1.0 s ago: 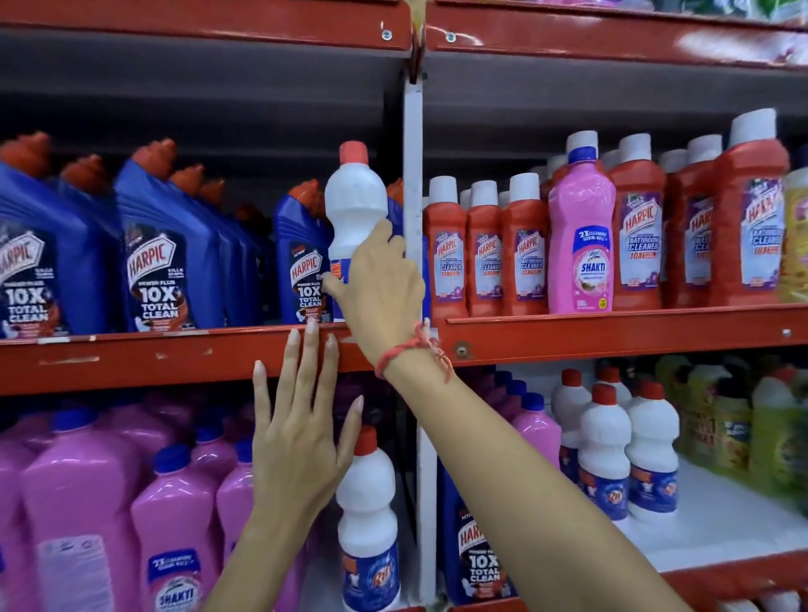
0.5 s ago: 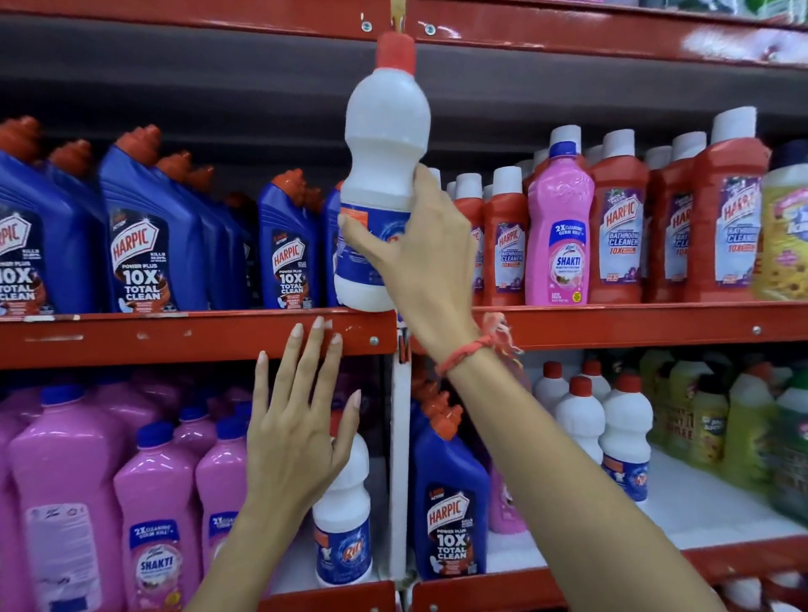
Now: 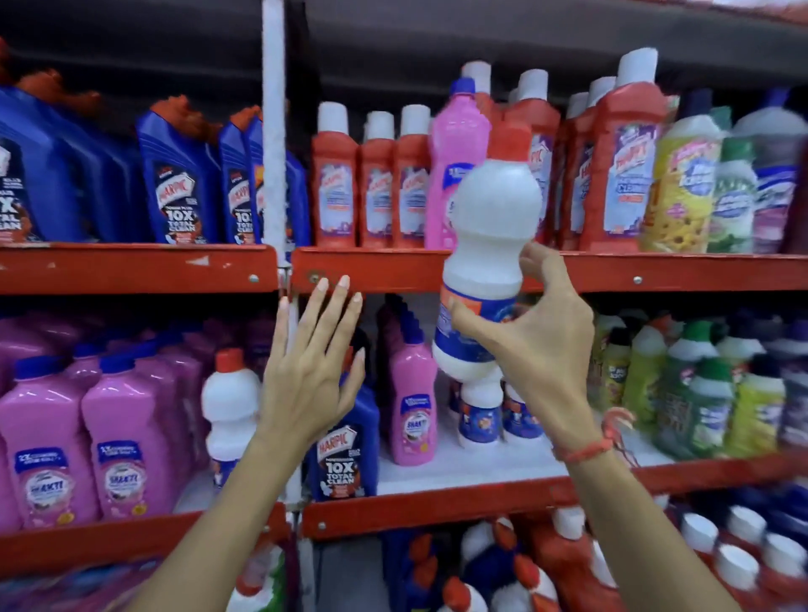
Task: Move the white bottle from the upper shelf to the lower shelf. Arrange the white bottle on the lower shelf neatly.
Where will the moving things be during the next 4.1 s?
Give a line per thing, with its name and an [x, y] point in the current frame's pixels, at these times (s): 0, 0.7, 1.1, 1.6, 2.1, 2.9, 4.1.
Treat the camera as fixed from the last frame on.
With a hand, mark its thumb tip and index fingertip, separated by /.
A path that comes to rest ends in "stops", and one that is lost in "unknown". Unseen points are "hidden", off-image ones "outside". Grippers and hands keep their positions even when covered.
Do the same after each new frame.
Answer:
white bottle with red cap: [486, 256] [559, 398] stops
white bottle with red cap: [232, 419] [232, 419] [232, 419] [232, 419] [236, 427] hidden [503, 409]
left hand: [354, 344]/[348, 292] [416, 333]/[398, 280] [414, 336]/[398, 284] [285, 334]/[262, 276] [211, 330]/[194, 274] [225, 333]/[220, 272] [422, 330]/[405, 280]
right hand: [449, 297]/[509, 242] [541, 432]/[573, 389] [542, 436]/[567, 401] [460, 433]/[463, 425] [213, 459]/[264, 425] unknown

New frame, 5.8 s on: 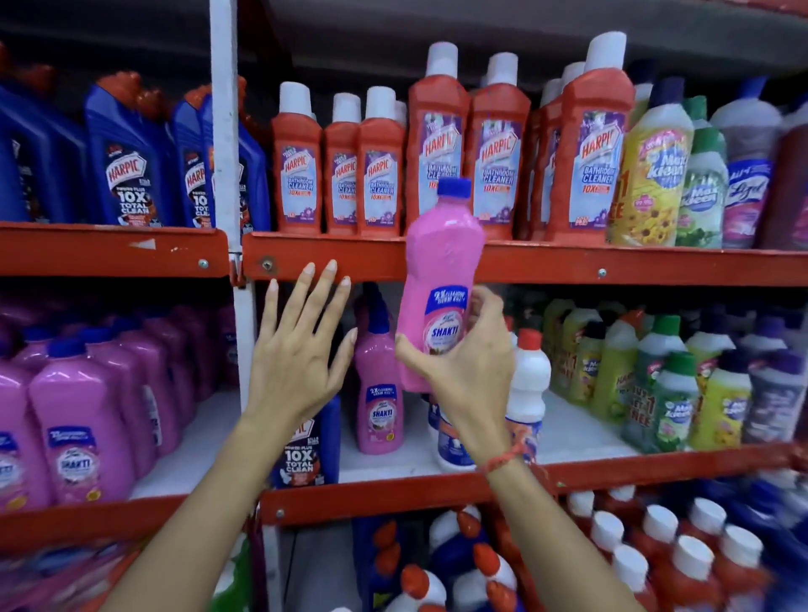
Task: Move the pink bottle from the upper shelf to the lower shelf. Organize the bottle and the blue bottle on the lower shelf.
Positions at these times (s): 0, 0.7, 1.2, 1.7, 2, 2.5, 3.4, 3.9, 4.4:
white bottle with red cap: [452, 444] [452, 444] [452, 444] [452, 444] [452, 444] [493, 400] [466, 401] stops
pink Shakti bottle with blue cap: [439, 288] [408, 363] [391, 403] [391, 403] [391, 403] [391, 403] [391, 403] [388, 407] [385, 410]
left hand: [350, 327]/[338, 276] [350, 333]/[335, 280] [417, 404]/[414, 378] [532, 424]/[511, 409] [518, 413]/[510, 405] [451, 428]/[435, 414] [379, 440]/[398, 436] [352, 440]/[362, 421] [350, 442]/[360, 425]

